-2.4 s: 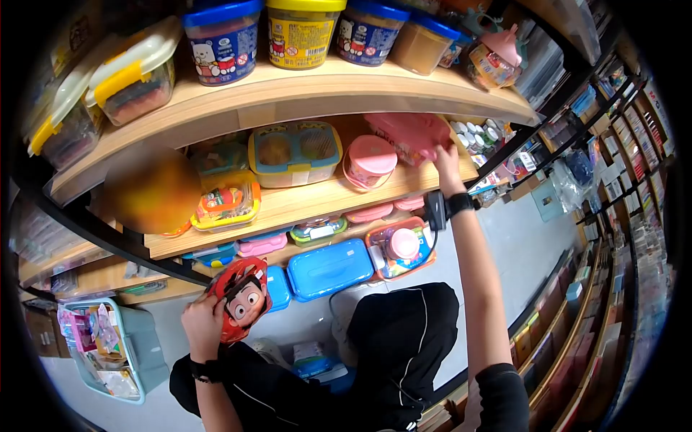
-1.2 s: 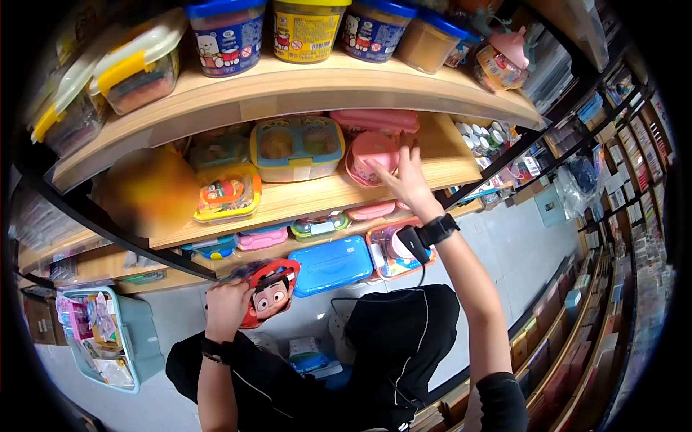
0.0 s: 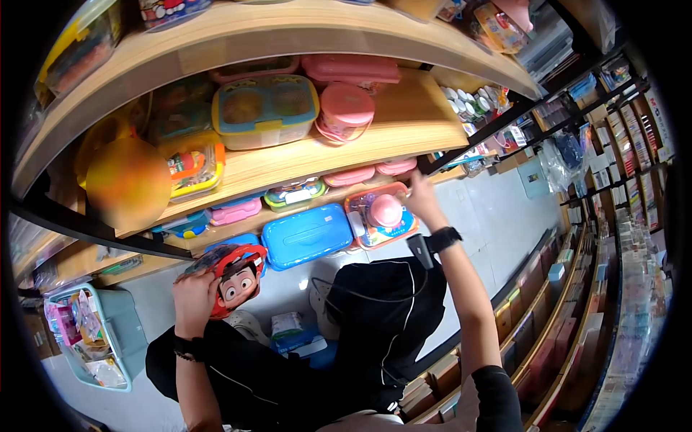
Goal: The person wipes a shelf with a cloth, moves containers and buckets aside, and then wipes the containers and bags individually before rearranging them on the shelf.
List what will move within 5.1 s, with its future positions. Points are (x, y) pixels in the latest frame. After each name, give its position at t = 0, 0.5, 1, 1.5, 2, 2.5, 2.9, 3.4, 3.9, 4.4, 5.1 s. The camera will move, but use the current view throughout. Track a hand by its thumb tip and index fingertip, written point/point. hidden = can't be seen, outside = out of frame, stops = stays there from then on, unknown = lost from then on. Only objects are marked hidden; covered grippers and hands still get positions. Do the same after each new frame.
small pink lidded bucket: (384, 213) (400, 195) (395, 118) (393, 102) (388, 108) stops
red cartoon-face bag: hidden hidden hidden hidden hidden (342, 310) (464, 138) (426, 100) stops
red cartoon-face bag: (235, 281) (247, 274) (262, 283) (241, 285) (292, 321) (287, 340) (266, 279) (257, 261) (292, 312) (490, 158) (439, 111)
left hand: (217, 281)/(209, 284) (229, 272)/(223, 274) (247, 281)/(240, 281) (231, 284)/(225, 285) (256, 316)/(239, 315) (248, 335)/(243, 326) (229, 287)/(227, 277) (227, 268)/(224, 262) (257, 298)/(254, 295) (239, 267)/(249, 267) (226, 261)/(236, 261)
right hand: (397, 192)/(409, 171) (393, 203)/(412, 178) (384, 120)/(406, 114) (390, 120)/(406, 99) (317, 301)/(290, 275) (344, 311)/(335, 296) (481, 168)/(466, 163) (423, 118)/(430, 108) (337, 320)/(327, 287) (502, 179)/(495, 170) (461, 123)/(473, 116)

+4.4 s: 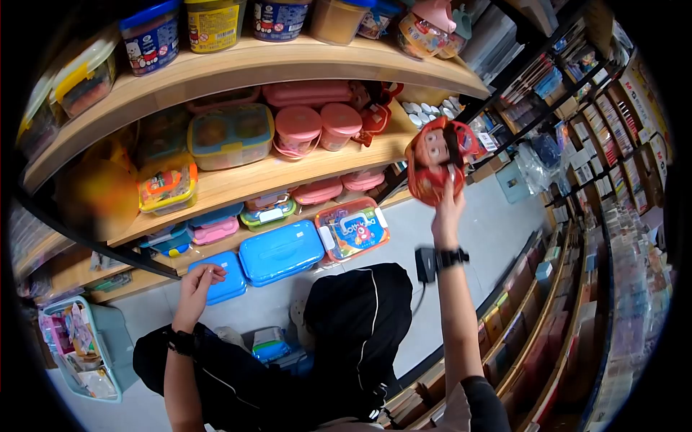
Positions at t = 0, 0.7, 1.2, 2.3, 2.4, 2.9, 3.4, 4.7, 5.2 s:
red cartoon-face bag: (437, 159) (390, 122) stops
multicolored clay pack: (270, 345) (270, 345) (267, 347) (445, 216) (465, 182) (425, 133) (420, 122) (428, 121) (428, 121)
left hand: (210, 269)/(220, 270) (200, 265)/(209, 267) (199, 274)/(211, 273) (214, 301)/(210, 292) (215, 299)/(213, 292) (211, 286)/(214, 282) (220, 281)/(222, 277) (173, 420)/(162, 408) (178, 384)/(179, 371)
right hand: (450, 176)/(444, 169) (407, 130)/(420, 122) (286, 358)/(266, 339) (450, 249)/(470, 226) (453, 220)/(481, 204) (415, 162)/(434, 156) (402, 130)/(416, 129) (393, 308)/(404, 277) (419, 207)/(416, 200)

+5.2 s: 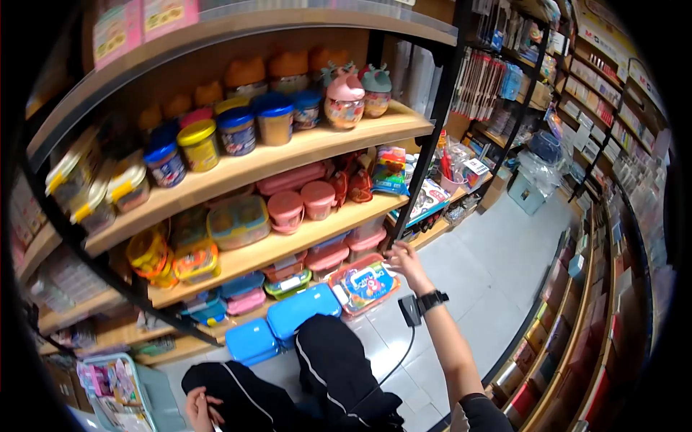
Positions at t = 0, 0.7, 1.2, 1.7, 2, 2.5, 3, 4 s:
left hand: (199, 394)/(203, 387) (196, 365)/(201, 364) (201, 353)/(206, 353) (200, 347)/(206, 348) (202, 343)/(208, 344) (201, 340)/(207, 343) (201, 341)/(208, 345) (197, 346)/(205, 350)
right hand: (395, 247)/(395, 242) (408, 183)/(403, 189) (393, 172)/(394, 183) (406, 172)/(410, 184) (401, 171)/(404, 179) (402, 166)/(401, 174) (402, 165)/(404, 178) (363, 175)/(370, 169)

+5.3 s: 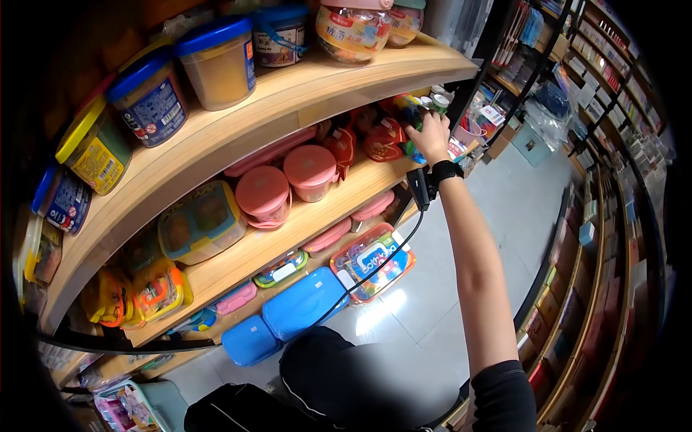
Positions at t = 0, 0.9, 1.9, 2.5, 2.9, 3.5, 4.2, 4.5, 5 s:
multicolored clay pack: (413, 124) (406, 128) (414, 139) stops
left hand: (192, 398)/(204, 400) (191, 406)/(205, 409) outside outside outside outside outside outside outside
right hand: (410, 127)/(424, 109) (399, 130)/(410, 118) (325, 347)/(313, 327) (543, 399)/(553, 383) outside outside outside outside outside

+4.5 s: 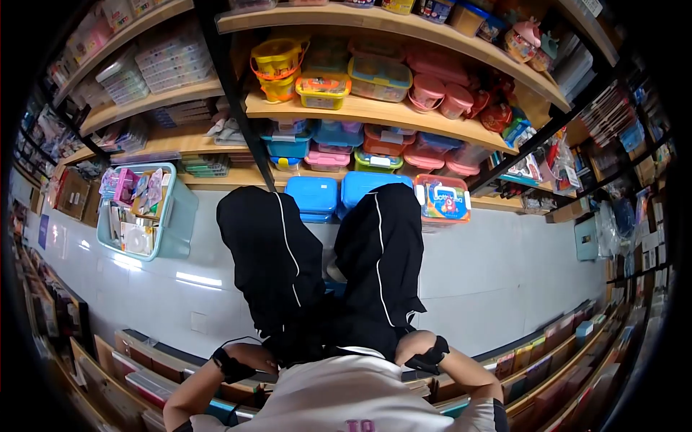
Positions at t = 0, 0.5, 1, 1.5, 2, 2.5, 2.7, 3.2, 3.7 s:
blue lidded plastic box: (311, 197) (311, 197) (311, 197) (311, 197) (307, 195) (303, 195) (302, 195) (301, 193) (287, 194)
left hand: (277, 375)/(276, 370) (263, 278)/(261, 289) (261, 274)/(270, 291) (260, 290)/(262, 296) (251, 284)/(256, 294) (252, 304)/(256, 310) (254, 300)/(259, 306) (255, 299)/(259, 306) (252, 294)/(257, 301)
right hand: (397, 365)/(393, 367) (394, 358)/(390, 360) (408, 325)/(407, 329) (349, 259)/(360, 272) (326, 196)/(335, 218) (322, 196)/(329, 208) (322, 194)/(328, 206) (323, 195)/(325, 203) (310, 198)/(312, 202)

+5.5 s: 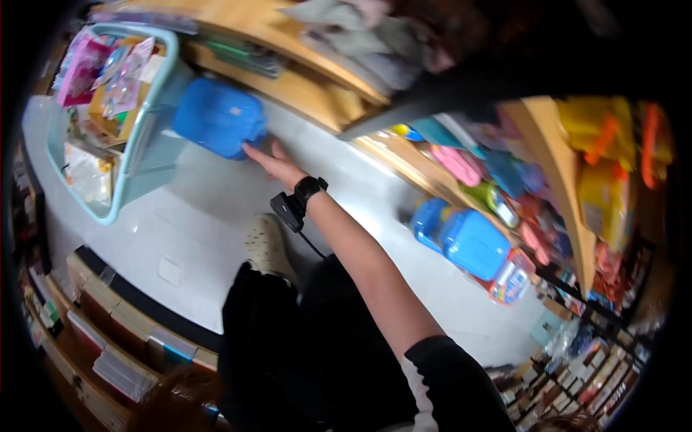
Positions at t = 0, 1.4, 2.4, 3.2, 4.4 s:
large blue lidded plastic box: (476, 244) (476, 244) (470, 243) (465, 240) (455, 236)

